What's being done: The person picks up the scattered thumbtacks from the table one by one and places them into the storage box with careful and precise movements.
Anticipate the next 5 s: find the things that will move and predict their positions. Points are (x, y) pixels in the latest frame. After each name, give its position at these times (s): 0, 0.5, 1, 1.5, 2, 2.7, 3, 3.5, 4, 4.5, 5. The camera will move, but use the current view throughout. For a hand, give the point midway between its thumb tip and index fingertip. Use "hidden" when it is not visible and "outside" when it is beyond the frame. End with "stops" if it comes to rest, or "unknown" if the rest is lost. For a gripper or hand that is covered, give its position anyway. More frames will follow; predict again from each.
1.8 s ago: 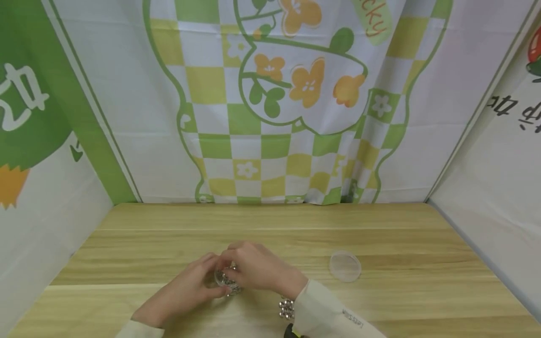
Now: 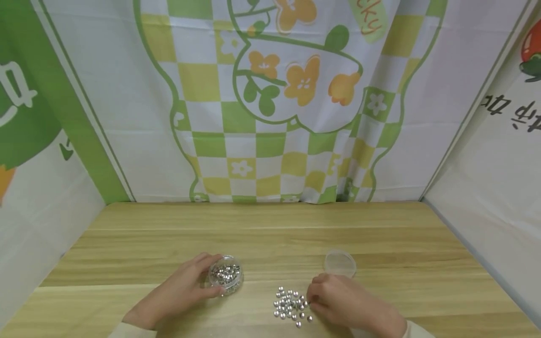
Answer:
silver thumbtack: (309, 302) (310, 302) (284, 284) (233, 265) (219, 266) hidden hidden hidden hidden hidden hidden
silver thumbtack: hidden hidden hidden hidden hidden hidden hidden hidden (296, 293) (294, 291) (265, 274)
right hand: (302, 301) (305, 300) (278, 285) (228, 267) (214, 265) (235, 270) (264, 278) (288, 291) (288, 293) (286, 289) (257, 273)

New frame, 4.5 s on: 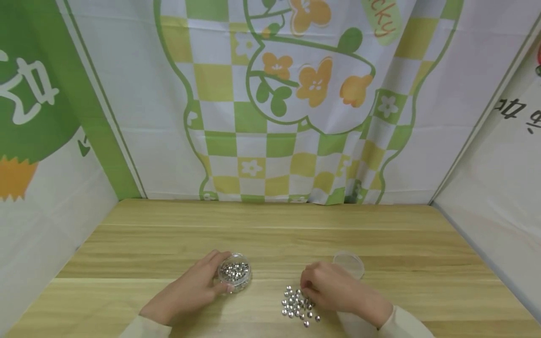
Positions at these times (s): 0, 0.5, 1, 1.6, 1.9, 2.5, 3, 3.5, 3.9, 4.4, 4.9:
silver thumbtack: (303, 290) (274, 273) (235, 262) (228, 264) hidden hidden hidden hidden hidden hidden hidden
silver thumbtack: hidden hidden hidden hidden hidden hidden (313, 302) (296, 283) (242, 261) hidden hidden
right hand: (295, 288) (266, 271) (229, 263) (222, 263) (229, 266) (280, 283) (304, 300) (288, 283) (237, 262) (243, 264) unknown

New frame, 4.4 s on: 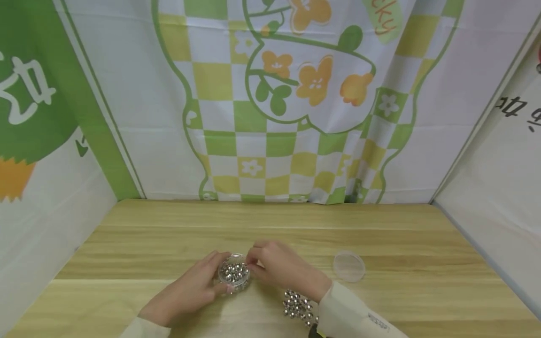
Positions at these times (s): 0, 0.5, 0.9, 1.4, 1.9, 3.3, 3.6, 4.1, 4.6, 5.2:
silver thumbtack: hidden hidden (309, 293) (241, 260) (239, 262) hidden hidden hidden hidden hidden
silver thumbtack: hidden hidden hidden hidden hidden (244, 261) (229, 264) hidden hidden hidden

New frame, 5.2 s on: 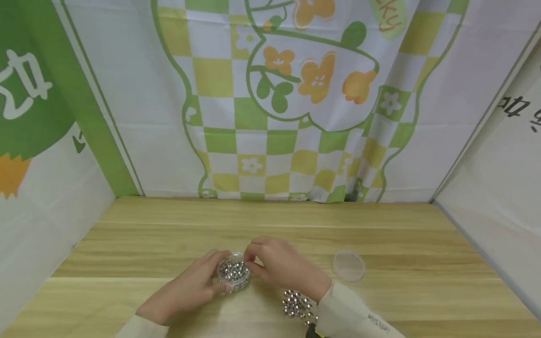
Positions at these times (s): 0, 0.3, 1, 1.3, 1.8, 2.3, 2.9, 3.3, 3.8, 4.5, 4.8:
silver thumbtack: (246, 262) (233, 261) hidden hidden hidden hidden hidden hidden hidden hidden hidden
silver thumbtack: hidden hidden hidden (290, 290) (270, 269) (224, 264) hidden hidden hidden hidden hidden
silver thumbtack: hidden hidden hidden hidden hidden hidden hidden (285, 293) (282, 287) (224, 264) hidden
right hand: (241, 262) (228, 261) (273, 278) (281, 287) (263, 269) (217, 262) (253, 271) (277, 288) (273, 283) (220, 263) (246, 267)

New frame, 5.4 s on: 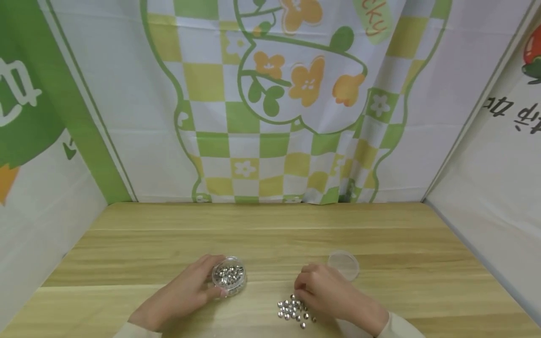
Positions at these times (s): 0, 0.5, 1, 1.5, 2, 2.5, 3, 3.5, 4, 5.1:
silver thumbtack: hidden (293, 287) (229, 266) (224, 269) hidden hidden hidden hidden hidden hidden
silver thumbtack: (314, 319) (314, 319) (314, 319) (314, 319) (314, 319) (314, 319) (283, 290) (228, 269) hidden hidden

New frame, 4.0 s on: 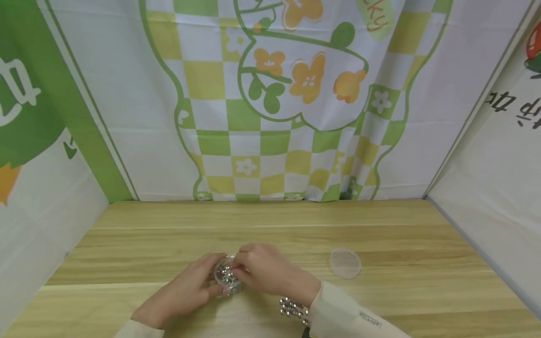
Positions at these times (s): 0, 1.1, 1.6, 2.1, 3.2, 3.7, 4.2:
silver thumbtack: hidden (307, 312) (291, 293) (228, 265) hidden hidden hidden
silver thumbtack: (305, 322) (305, 322) (305, 322) hidden hidden (305, 323) (249, 274)
right hand: (228, 269) (298, 309) (283, 292) (224, 264) (290, 302) (297, 320) (243, 275)

